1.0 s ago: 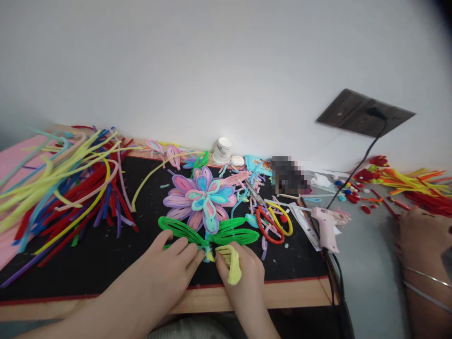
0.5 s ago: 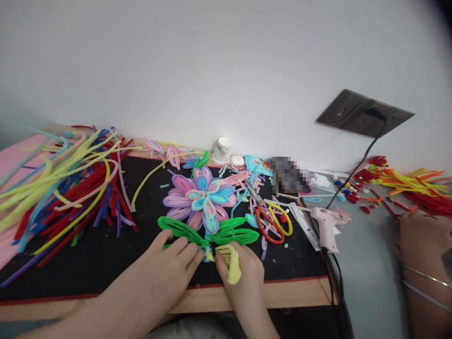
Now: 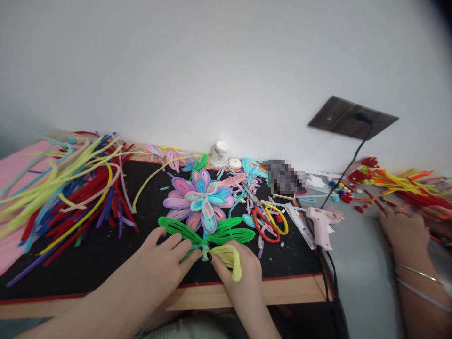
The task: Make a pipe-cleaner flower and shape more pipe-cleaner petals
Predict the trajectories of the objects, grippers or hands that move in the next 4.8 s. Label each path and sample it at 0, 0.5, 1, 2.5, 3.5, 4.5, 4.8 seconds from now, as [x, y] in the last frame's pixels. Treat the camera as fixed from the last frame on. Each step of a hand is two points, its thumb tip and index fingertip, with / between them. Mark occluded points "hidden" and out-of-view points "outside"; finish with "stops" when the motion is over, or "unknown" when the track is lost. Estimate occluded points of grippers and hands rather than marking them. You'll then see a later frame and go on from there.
pastel pipe-cleaner flower with green leaves: [203, 219] [201, 222] [201, 222] [203, 221] [193, 177] [191, 181] [190, 180]
left hand: [182, 256]/[195, 259] [149, 258]/[176, 242] [129, 214]/[131, 216] [185, 191]/[192, 192] [172, 161]/[177, 158] [175, 169]/[184, 166] [174, 169]/[182, 165]
right hand: [217, 255]/[219, 256] [272, 244]/[263, 238] [239, 226]/[238, 226] [230, 199]/[231, 196] [216, 153]/[216, 148] [205, 150]/[202, 148] [206, 149]/[201, 145]

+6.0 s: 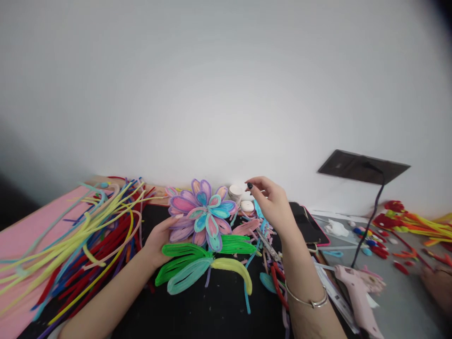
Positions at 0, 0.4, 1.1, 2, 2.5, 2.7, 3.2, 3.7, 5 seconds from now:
pastel pipe-cleaner flower with green leaves: [206, 234] [204, 233] [205, 235] [205, 244] [207, 248] stops
left hand: [183, 217]/[190, 217] [181, 218]/[189, 216] [180, 218]/[192, 217] [186, 219]/[198, 217] [189, 221]/[203, 221] [186, 221]/[199, 218] [187, 220]/[198, 219] [191, 219]/[204, 215] [196, 230]/[201, 227]
right hand: [253, 187]/[247, 185] [252, 189]/[246, 187] [248, 192]/[241, 191] [228, 206]/[232, 216] [233, 216]/[239, 221] [233, 216]/[241, 219] [231, 213]/[233, 219] [230, 218]/[222, 212] unknown

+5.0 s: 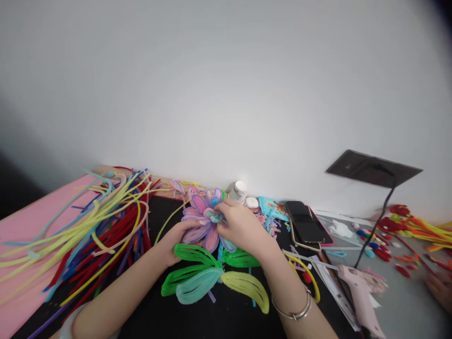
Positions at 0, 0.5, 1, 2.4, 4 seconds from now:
left hand: [203, 223]/[208, 221] [207, 224]/[212, 222] [208, 225]/[212, 223] [210, 224]/[214, 221] [213, 239]/[217, 237]

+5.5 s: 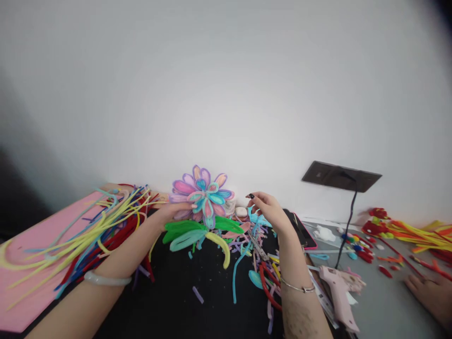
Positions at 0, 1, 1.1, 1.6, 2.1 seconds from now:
pastel pipe-cleaner flower with green leaves: [203, 209] [244, 204] [242, 205] [236, 207] [233, 208]
left hand: [198, 207]/[201, 207] [238, 198]/[242, 196] [233, 196]/[238, 197] [221, 183]/[236, 189] [218, 182]/[232, 188]
right hand: [251, 197]/[247, 199] [264, 200]/[258, 193] [264, 200]/[257, 193] [260, 200]/[252, 196] [256, 202]/[246, 198]

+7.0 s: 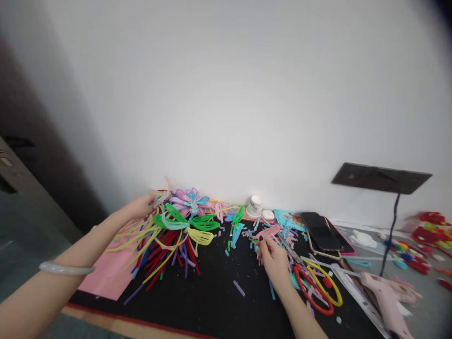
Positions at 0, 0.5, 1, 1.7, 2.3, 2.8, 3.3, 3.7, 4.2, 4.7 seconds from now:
pink and mint pipe-cleaner pair: [160, 199] [168, 168] [254, 242] [256, 245] [276, 254] [264, 255] [265, 246] [259, 250] [259, 253] [254, 263]
peach and light-blue pipe-cleaner bunch: [165, 195] [177, 159] [256, 236] [248, 239] [216, 183] [212, 223] [203, 236] stops
left hand: [159, 204]/[157, 207] [166, 175]/[170, 174] [250, 249]/[249, 253] [252, 245]/[244, 256] [214, 194]/[213, 202] [222, 225]/[220, 226] [259, 257]/[249, 273] [255, 256]/[240, 268] [250, 259]/[236, 273] [248, 282]/[243, 298]
right hand: [261, 240]/[258, 250] [265, 239]/[263, 251] [260, 242]/[258, 247] [265, 236]/[263, 249] [288, 237]/[288, 244] [272, 237]/[270, 242] [271, 234]/[269, 239] [277, 231]/[277, 239] [281, 232]/[282, 241] [279, 233]/[280, 241]

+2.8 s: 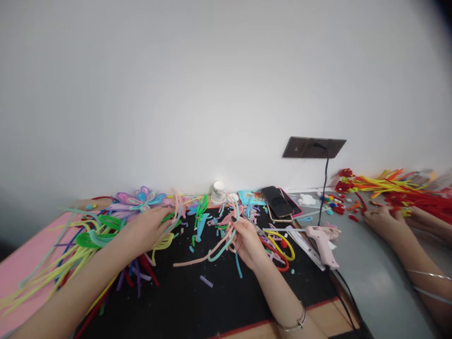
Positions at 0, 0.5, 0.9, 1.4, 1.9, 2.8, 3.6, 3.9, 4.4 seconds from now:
pink and mint pipe-cleaner pair: [226, 241] [227, 232] [221, 237] [222, 240] [217, 252] [215, 247] [213, 254] [213, 257] [214, 252]
peach and light-blue pipe-cleaner bunch: [172, 221] [161, 239] stops
left hand: [178, 222]/[176, 223] [222, 245]/[213, 263] [216, 246]/[203, 263] [212, 250]/[200, 268] [210, 276]/[207, 293] [212, 253]/[205, 279] [220, 260]/[211, 270] [221, 262]/[210, 272] [221, 257]/[212, 263]
right hand: [232, 221]/[232, 226] [232, 218]/[231, 222] [238, 213]/[239, 220] [242, 213]/[244, 221] [240, 214]/[242, 221] [212, 238]/[216, 239] [213, 242]/[216, 243] [211, 245]/[214, 245] [213, 238]/[217, 242]

